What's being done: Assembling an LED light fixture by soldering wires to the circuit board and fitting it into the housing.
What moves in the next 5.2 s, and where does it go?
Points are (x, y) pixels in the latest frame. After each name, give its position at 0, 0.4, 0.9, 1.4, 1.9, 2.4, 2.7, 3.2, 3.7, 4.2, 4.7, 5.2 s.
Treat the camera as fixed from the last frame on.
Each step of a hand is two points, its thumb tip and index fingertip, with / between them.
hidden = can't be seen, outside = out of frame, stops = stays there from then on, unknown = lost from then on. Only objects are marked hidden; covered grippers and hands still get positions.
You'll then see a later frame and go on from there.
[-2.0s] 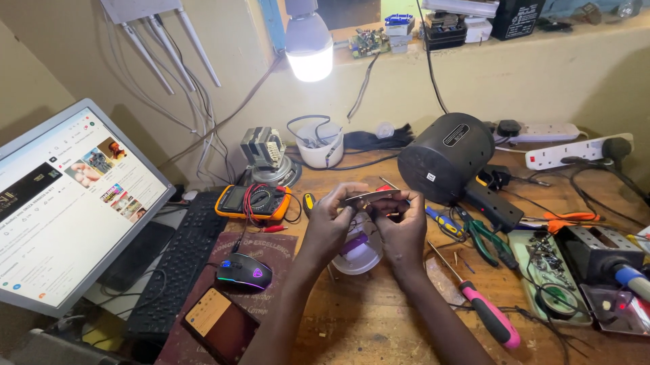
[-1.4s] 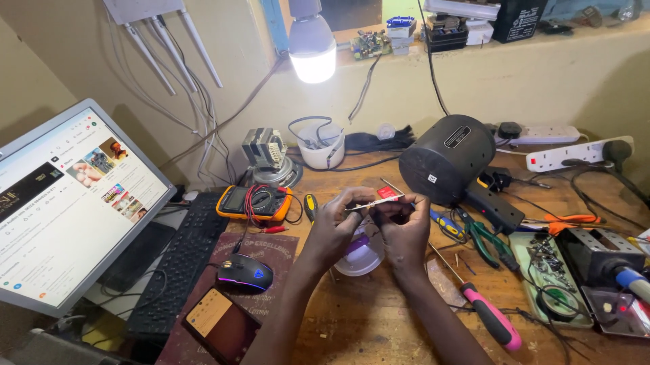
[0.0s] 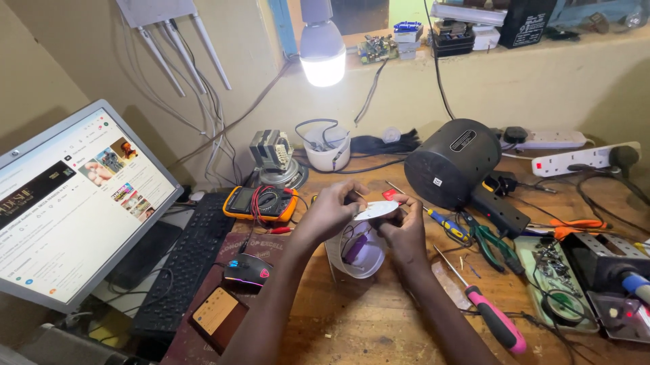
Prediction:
round white LED circuit board: (377, 210) (376, 213) (376, 214) (362, 218) (363, 225) (365, 227) (367, 229) (369, 233) (369, 232) (375, 239) stops
white ribbed bulb housing: (357, 251) (357, 251) (357, 251) (357, 251) (348, 239) (356, 237) (358, 239) (358, 241) (358, 238) (362, 241) stops
left hand: (356, 211)/(369, 198) (359, 211)/(370, 195) (363, 208)/(368, 186) (365, 207)/(356, 178) (361, 271)/(342, 203) (375, 270)/(335, 210) (376, 272)/(336, 211) (375, 277)/(337, 215) (375, 273)/(337, 212) (379, 280)/(345, 215) stops
right hand: (369, 221)/(394, 198) (373, 227)/(390, 199) (396, 236)/(377, 207) (371, 219)/(370, 213) (367, 220)/(370, 215) (370, 211)/(373, 209) (370, 212)/(373, 210) (373, 215)/(376, 212) (375, 211)/(378, 198) (377, 215)/(385, 206) (385, 215)/(391, 216) (387, 218)/(388, 211)

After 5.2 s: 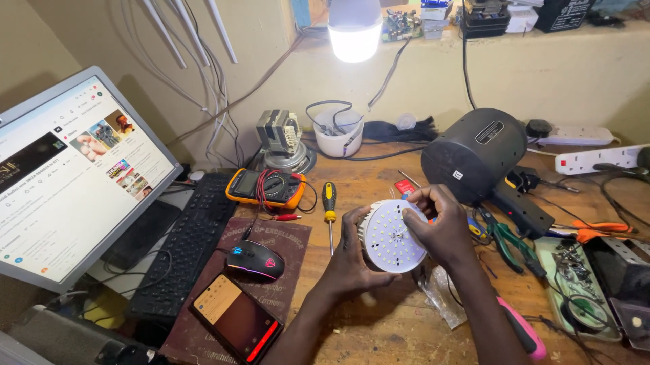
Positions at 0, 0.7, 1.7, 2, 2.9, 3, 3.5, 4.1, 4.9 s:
round white LED circuit board: (396, 236) (402, 243) (400, 223) (394, 226) (389, 225) (389, 226) (388, 226) (381, 225) (378, 229)
left hand: (398, 277)/(368, 211) (402, 282)/(376, 216) (396, 274)/(353, 207) (396, 274)/(354, 206) (397, 270)/(353, 206) (397, 271)/(354, 207) (398, 271)/(354, 206) (356, 229)/(349, 202) (351, 231)/(347, 206)
right hand: (408, 213)/(409, 205) (416, 218)/(424, 216) (414, 204)/(419, 191) (407, 204)/(412, 192) (406, 203)/(411, 191) (407, 203)/(412, 191) (407, 203)/(411, 192) (401, 207)/(402, 195) (398, 211)/(400, 198)

